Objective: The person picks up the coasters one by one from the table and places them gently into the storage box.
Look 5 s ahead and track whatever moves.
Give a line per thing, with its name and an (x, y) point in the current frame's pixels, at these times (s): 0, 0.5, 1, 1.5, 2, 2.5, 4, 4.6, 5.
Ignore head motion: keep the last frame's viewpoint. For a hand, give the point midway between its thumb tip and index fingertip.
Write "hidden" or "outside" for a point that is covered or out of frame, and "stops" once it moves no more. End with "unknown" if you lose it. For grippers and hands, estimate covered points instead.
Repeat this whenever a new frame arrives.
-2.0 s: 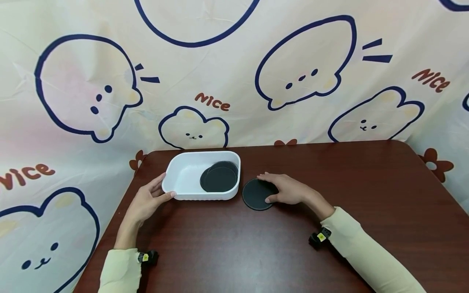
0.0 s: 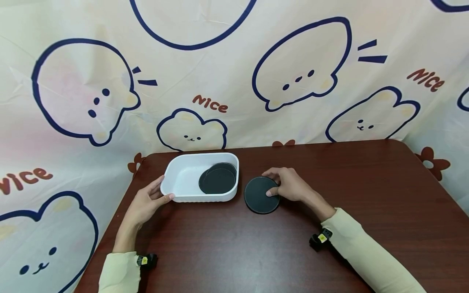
round black coaster: (262, 195) (262, 194) (260, 191) (260, 181) (261, 178) (260, 177) (233, 174) (222, 174) (218, 173)
right hand: (260, 185) (261, 182) (262, 178) (265, 171) (267, 167) (266, 166) (240, 164) (231, 163) (225, 162)

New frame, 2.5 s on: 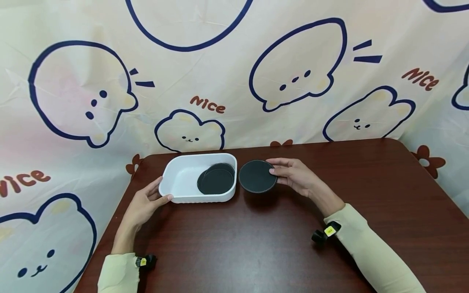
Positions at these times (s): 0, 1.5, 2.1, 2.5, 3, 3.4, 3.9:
round black coaster: (258, 177) (231, 174) (220, 174) (216, 173) (211, 174) stops
right hand: (264, 166) (238, 164) (229, 164) (223, 162) (217, 164) stops

